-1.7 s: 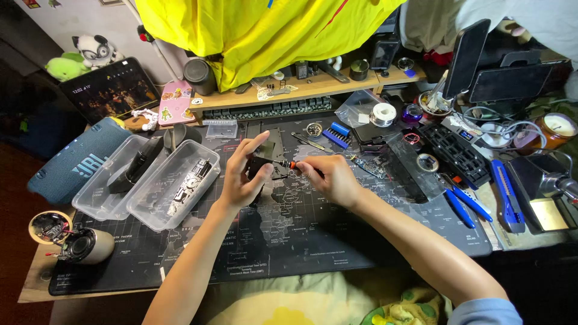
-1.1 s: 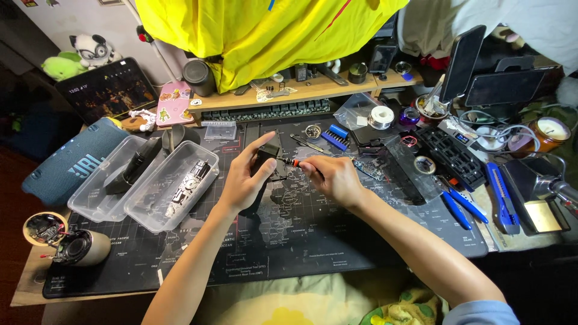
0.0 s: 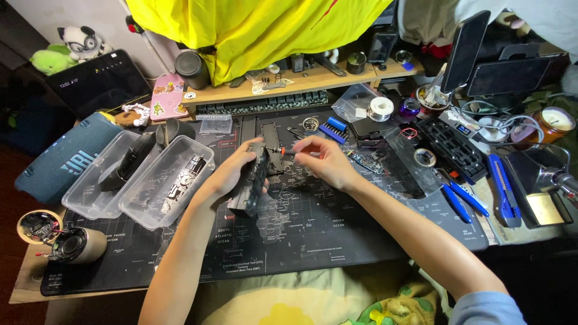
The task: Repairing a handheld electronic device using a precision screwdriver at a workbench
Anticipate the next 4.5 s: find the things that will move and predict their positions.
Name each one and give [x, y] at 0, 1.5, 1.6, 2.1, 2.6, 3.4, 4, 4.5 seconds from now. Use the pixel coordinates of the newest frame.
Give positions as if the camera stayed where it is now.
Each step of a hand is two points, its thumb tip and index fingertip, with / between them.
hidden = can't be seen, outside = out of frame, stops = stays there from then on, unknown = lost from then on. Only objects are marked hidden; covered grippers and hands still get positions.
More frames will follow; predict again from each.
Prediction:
black rectangular speaker module: [249, 183] [268, 187] [269, 186] [266, 186] stops
orange and black precision screwdriver: [296, 153] [307, 144] [306, 144] stops
left hand: [254, 158]/[265, 143] [268, 161]/[276, 145] stops
right hand: [297, 158]/[296, 149] [318, 135]/[319, 130] [318, 135]/[319, 130] [322, 132]/[315, 133] [319, 137]/[316, 128] [317, 142]/[312, 131] [316, 140]/[311, 132] [320, 133]/[311, 131]

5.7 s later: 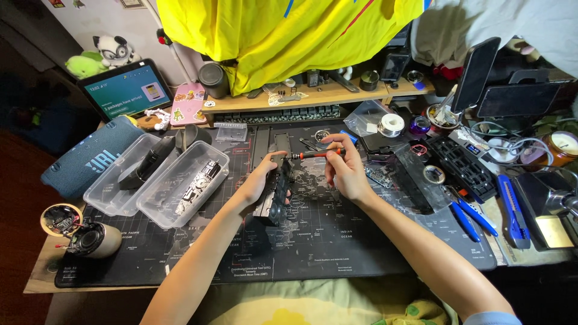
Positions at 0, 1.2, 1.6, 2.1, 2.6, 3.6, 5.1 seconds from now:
black rectangular speaker module: [274, 192] [274, 189] [275, 190] [275, 188] [275, 189] [268, 177] [269, 184]
left hand: [278, 165]/[289, 153] [277, 162]/[290, 149] [278, 162]/[292, 149] [277, 161]/[291, 149] [278, 161]/[293, 150] [274, 158]/[280, 142] [267, 153]/[279, 139]
right hand: [329, 151]/[323, 141] [340, 140]/[335, 138] [336, 141]/[331, 139] [335, 141]/[331, 139] [336, 141]/[331, 139] [323, 148]/[318, 156] [316, 159]/[318, 152]

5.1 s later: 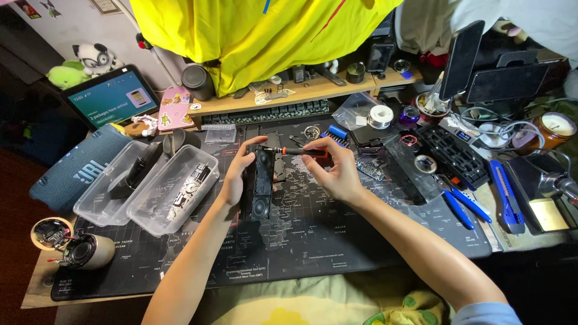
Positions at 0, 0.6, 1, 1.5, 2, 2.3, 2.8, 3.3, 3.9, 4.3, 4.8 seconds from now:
black rectangular speaker module: [258, 185] [259, 185] [259, 185] [254, 185] [257, 188] [258, 189] [256, 176] [249, 175] [248, 175] stops
orange and black precision screwdriver: [301, 153] [301, 154] [301, 154] [311, 140] [302, 159] [301, 160] [300, 160] [296, 159] [296, 173] stops
left hand: [254, 154]/[266, 139] [259, 159]/[267, 141] [259, 159]/[267, 142] [244, 158]/[261, 140] [247, 165]/[265, 143] [251, 167]/[268, 144] [257, 165]/[263, 142] [258, 170]/[258, 145] [268, 190]/[254, 168] [272, 192]/[256, 175] [271, 195]/[252, 174]
right hand: [305, 158]/[306, 150] [305, 158]/[305, 151] [306, 157]/[305, 151] [319, 144]/[320, 138] [307, 163]/[310, 157] [307, 164]/[308, 157] [305, 162]/[305, 154] [302, 158]/[303, 153] [300, 167]/[299, 170] [305, 163]/[299, 167] [299, 170]/[297, 169]

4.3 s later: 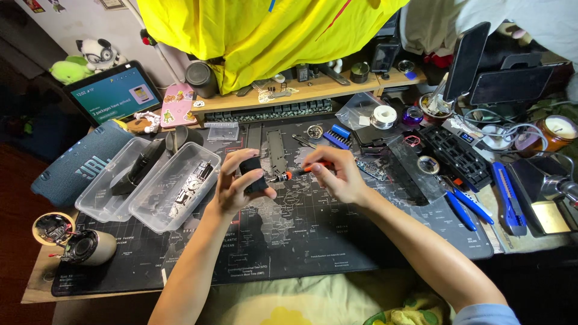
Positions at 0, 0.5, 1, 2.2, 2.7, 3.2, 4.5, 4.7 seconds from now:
black rectangular speaker module: [253, 175] [249, 173] [247, 172] [252, 169] [254, 181] [258, 188] [244, 214] [244, 214]
orange and black precision screwdriver: [302, 172] [298, 172] [297, 172] [300, 167] [303, 160] stops
left hand: [276, 190]/[260, 172] [275, 193]/[256, 171] [272, 192]/[252, 168] [274, 189]/[257, 161] [270, 174]/[263, 153] [257, 148]/[269, 145] [269, 169]/[268, 153] [269, 168]/[270, 159]
right hand: [310, 162]/[303, 165] [304, 168]/[302, 167] [303, 171]/[299, 166] [302, 173]/[300, 164] [305, 162]/[302, 157] [304, 155]/[303, 154] stops

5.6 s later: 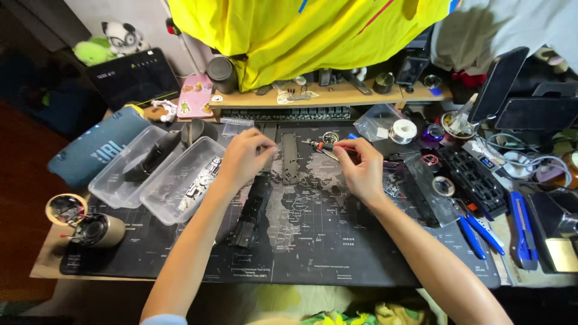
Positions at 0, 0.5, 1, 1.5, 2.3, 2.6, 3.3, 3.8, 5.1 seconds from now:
black rectangular speaker module: [251, 212] [251, 212] [254, 213] [261, 173] [283, 189] [285, 190] [284, 172] [275, 174] [274, 175]
orange and black precision screwdriver: [331, 148] [339, 145] [331, 155] [341, 149] [330, 159] [328, 161] [328, 165] [321, 182] [319, 186]
left hand: [274, 151]/[274, 150] [282, 126]/[286, 126] [277, 196]/[260, 177] [268, 144]/[281, 147] [272, 155]/[286, 147] [275, 156]/[288, 144] [295, 195]/[280, 144] [273, 190]/[288, 153] [279, 191]/[283, 160]
right hand: [334, 147]/[335, 145] [341, 144]/[343, 141] [331, 154]/[332, 151] [344, 147]/[345, 144] [332, 157]/[331, 153] [331, 158]/[331, 154] [330, 162]/[325, 166] [320, 174]/[320, 191] [316, 184]/[308, 179]

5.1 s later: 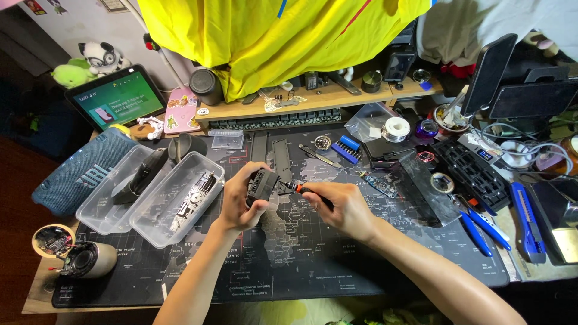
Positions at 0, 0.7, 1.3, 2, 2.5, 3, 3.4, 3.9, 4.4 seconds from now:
left hand: [267, 205]/[271, 170] [263, 212]/[270, 173] [263, 212]/[268, 175] [267, 212]/[269, 175] [270, 212]/[268, 177] stops
right hand: [307, 193]/[298, 188] [305, 190]/[298, 214] [301, 198]/[295, 196] [302, 198]/[299, 203] [306, 193]/[303, 206] [301, 202]/[302, 198] [304, 193]/[305, 204] [309, 188]/[309, 212] [302, 198]/[307, 197]

